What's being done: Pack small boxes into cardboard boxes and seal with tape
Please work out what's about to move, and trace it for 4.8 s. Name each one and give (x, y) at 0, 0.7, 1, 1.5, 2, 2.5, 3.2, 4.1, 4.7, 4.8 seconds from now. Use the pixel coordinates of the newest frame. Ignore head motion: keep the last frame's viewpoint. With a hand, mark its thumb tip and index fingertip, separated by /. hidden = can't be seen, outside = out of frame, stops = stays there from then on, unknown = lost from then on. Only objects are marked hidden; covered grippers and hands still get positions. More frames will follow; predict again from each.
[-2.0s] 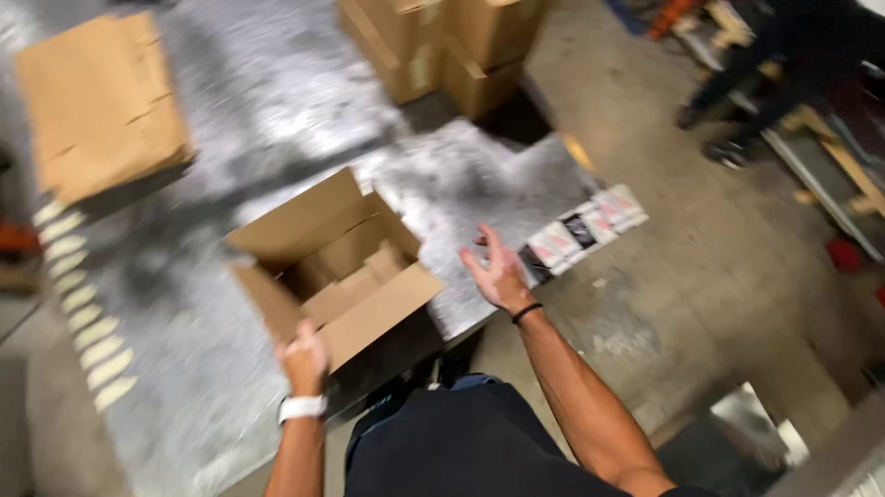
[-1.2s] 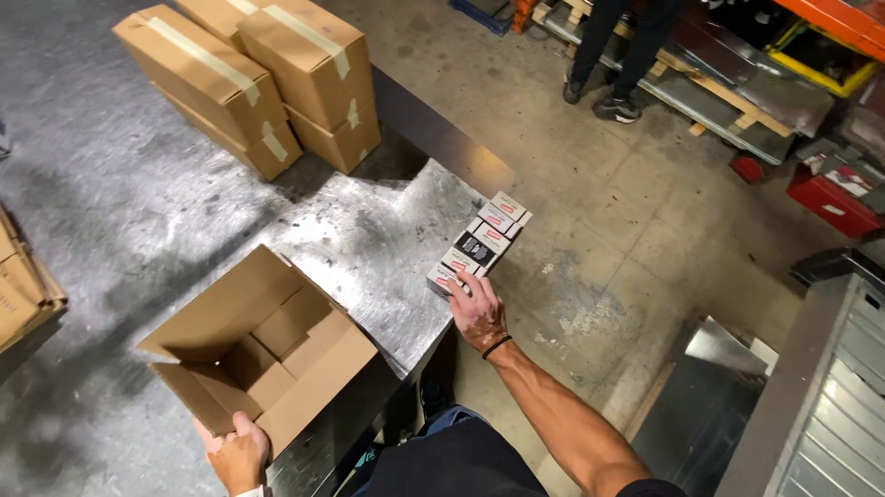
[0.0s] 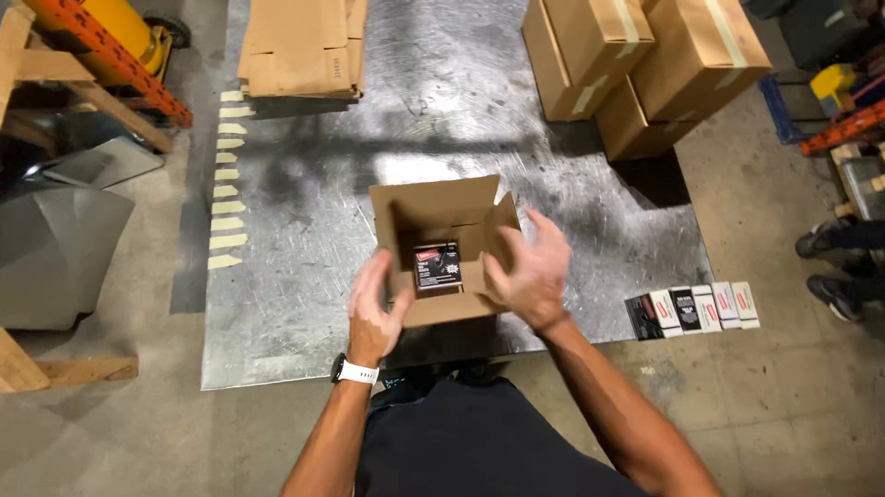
wide brown cardboard box: (442, 251) (432, 243) (436, 250) (427, 253) (416, 256) (405, 253) (422, 244) (432, 247) stops
strip of masking tape: (224, 261) (224, 261) (224, 261) (224, 261) (224, 261) (103, 296) (401, 242) (421, 245) stops
left hand: (412, 290)/(392, 253) (407, 270)/(364, 236) (397, 267)/(372, 246) (264, 258)/(269, 256) (241, 278)/(267, 282) (113, 295)/(122, 307) (398, 238)/(395, 234) (411, 238)/(400, 250) (409, 242)/(385, 252) (408, 240)/(370, 260)
right hand: (487, 249)/(500, 229) (458, 266)/(452, 174) (443, 281)/(424, 246) (393, 298)/(397, 247) (410, 277)/(414, 248) (394, 277)/(415, 244) (426, 229)/(421, 240) (458, 240)/(464, 241) stops

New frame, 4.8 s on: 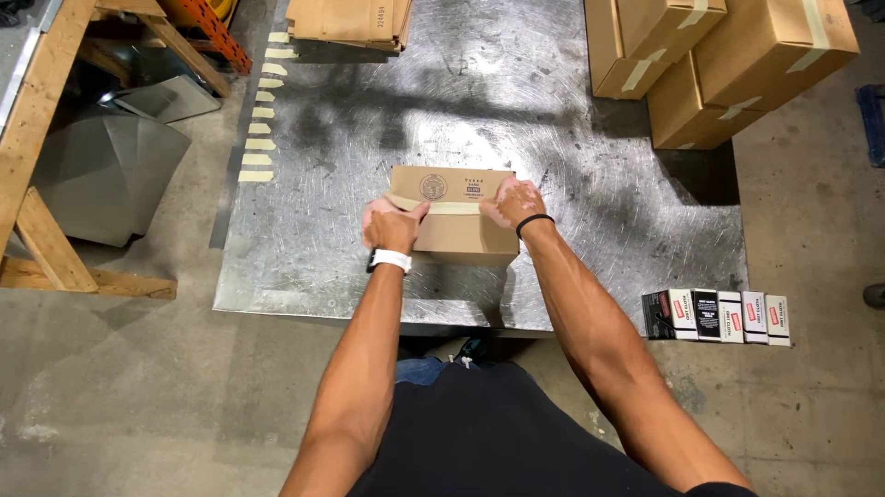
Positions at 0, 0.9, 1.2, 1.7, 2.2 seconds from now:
wide brown cardboard box: (454, 211) (451, 212) (453, 213) (457, 210) (468, 221)
left hand: (431, 203)/(392, 219) (408, 202)/(387, 203) (397, 197)/(400, 211) (395, 190)/(399, 213) (399, 188)/(404, 211)
right hand: (485, 206)/(493, 210) (515, 204)/(523, 224) (512, 196)/(504, 224) (510, 192)/(518, 193) (462, 233)/(501, 197)

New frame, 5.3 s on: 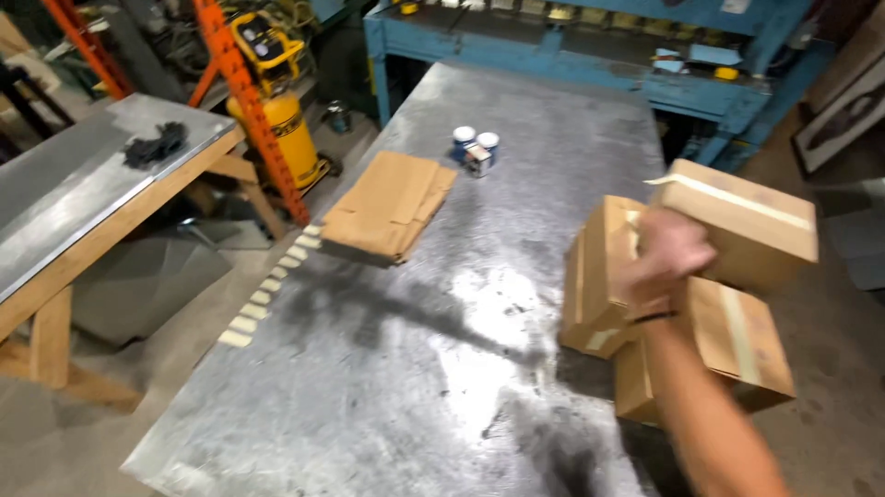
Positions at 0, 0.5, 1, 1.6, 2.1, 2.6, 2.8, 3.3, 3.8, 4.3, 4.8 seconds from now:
long narrow cardboard box: (387, 203) (394, 210) (394, 199) (350, 415) (384, 491) (387, 492) (393, 468) (378, 483) (383, 479) (379, 486) (357, 472)
right hand: (631, 237)/(646, 240) (381, 242)/(407, 243) (403, 200)/(401, 198) (372, 458)/(370, 459) outside/(445, 488) outside/(477, 482) (469, 469)/(477, 450) outside/(448, 478) outside/(432, 493) outside/(334, 460) outside

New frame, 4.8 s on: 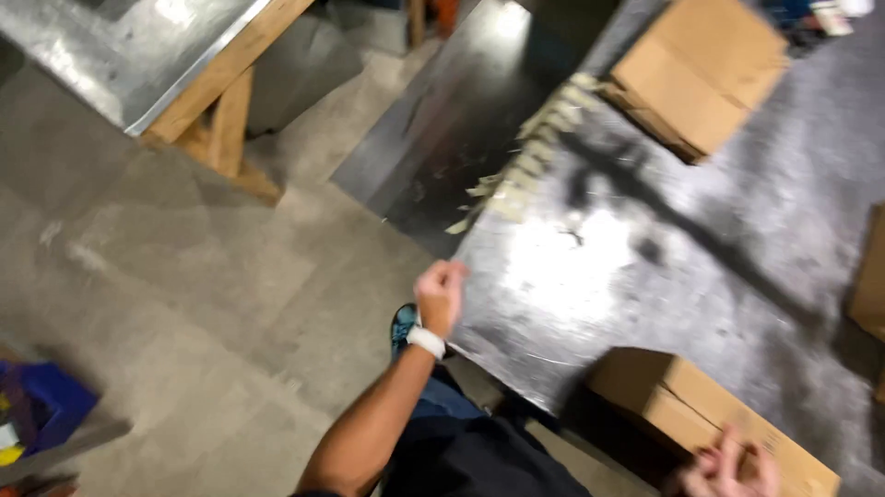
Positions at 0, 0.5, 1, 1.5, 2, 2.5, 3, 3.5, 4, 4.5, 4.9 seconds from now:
long narrow cardboard box: (712, 421) (699, 432) (696, 423) (728, 439) (736, 471) (769, 484) (769, 484) (769, 484) (769, 484) (763, 473) (743, 452)
strip of masking tape: (501, 210) (501, 210) (483, 212) (467, 246) outside outside outside outside outside outside outside
left hand: (459, 272)/(469, 276) (446, 246)/(462, 234) (483, 216)/(484, 227) (491, 227)/(430, 203) (758, 435)/(717, 379) (740, 426)/(706, 380) (698, 382)/(634, 348) (652, 351)/(607, 317) (657, 351)/(647, 349) (629, 338)/(622, 334) (654, 351)/(644, 352)
right hand: (720, 453)/(725, 464) (718, 457)/(733, 442) (727, 459)/(729, 444) (731, 437)/(722, 445) (823, 449)/(743, 421) (801, 471)/(791, 485) (779, 467)/(771, 470) (789, 468)/(755, 448) (790, 464)/(770, 444) (794, 469)/(778, 471) (787, 467)/(770, 471)

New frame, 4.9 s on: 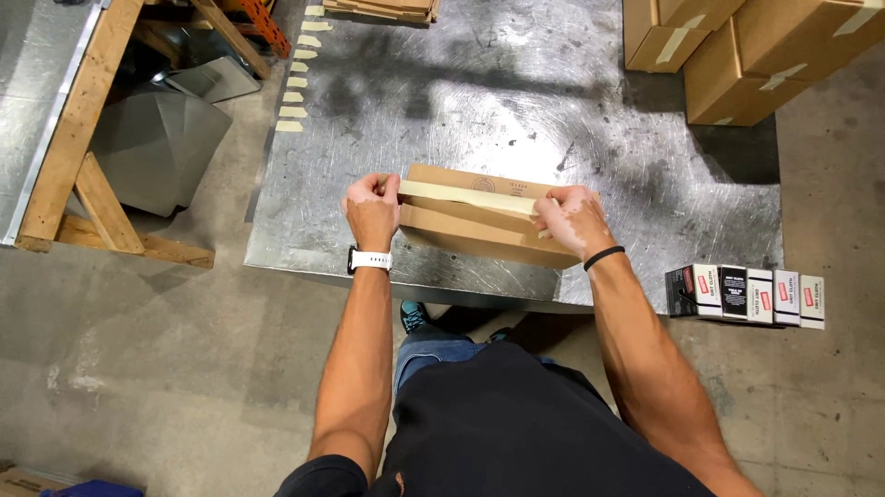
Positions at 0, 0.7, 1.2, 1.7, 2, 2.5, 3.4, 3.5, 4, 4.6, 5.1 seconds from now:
long narrow cardboard box: (491, 214) (496, 214) (496, 213) (497, 208) (500, 210) (485, 209) (485, 206) (488, 207) (491, 202) (488, 204) (505, 176)
strip of masking tape: (470, 197) (475, 203) (473, 203) (481, 200) (498, 202) (488, 204) (485, 199) (488, 201) (491, 197) (489, 195) hidden
left hand: (396, 176)/(395, 183) (400, 183)/(398, 186) (402, 187)/(383, 179) (431, 179)/(412, 193) (433, 179)/(415, 192) (422, 178)/(397, 188) (440, 186)/(399, 187) (453, 191)/(400, 187) (453, 187)/(402, 187) (428, 179)/(405, 184) (373, 184)/(391, 176)
right hand: (536, 207)/(535, 220) (533, 212)/(536, 215) (532, 210)/(536, 210) (533, 205)/(541, 205) (567, 209)/(574, 230) (651, 227)/(644, 249) (587, 203)/(569, 218) (585, 205)/(566, 218) (438, 247)/(460, 180) (578, 203)/(597, 192) (661, 203)/(599, 197)

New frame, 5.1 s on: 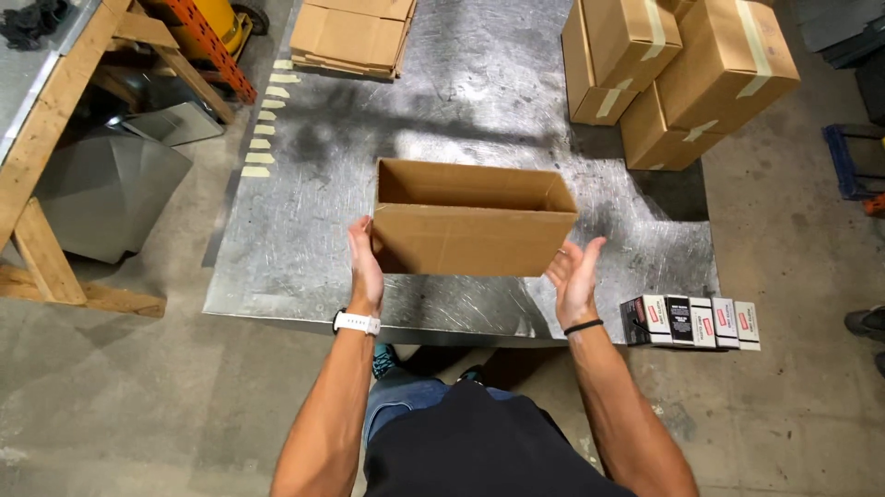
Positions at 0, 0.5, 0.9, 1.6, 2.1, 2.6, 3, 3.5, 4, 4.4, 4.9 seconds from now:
long narrow cardboard box: (470, 218) (474, 246) (463, 236) (451, 244) (463, 247) (453, 243) (468, 248) (479, 258) stops
small black and white product box: (647, 319) (647, 319) (647, 319) (640, 312) (588, 219) (476, 257) (470, 258) (460, 267) (457, 258) (460, 248) (460, 248)
left hand: (344, 227)/(361, 218) (402, 243)/(376, 233) (396, 238)/(396, 231) (389, 261)/(383, 225) (399, 248)/(397, 233) (386, 254)/(372, 236) (389, 270)/(378, 247) (391, 269)/(386, 251) (394, 265)/(389, 248) (407, 254)/(394, 241) (442, 258)/(416, 236)
right hand: (609, 240)/(555, 235) (572, 248)/(560, 264) (617, 295)/(620, 293) (637, 333)/(653, 330) (602, 241)/(616, 227) (497, 224)/(492, 220) (497, 262)/(476, 241) (474, 275)/(459, 259) (455, 279)/(472, 250) (491, 250)/(502, 247) (510, 265)/(541, 230)

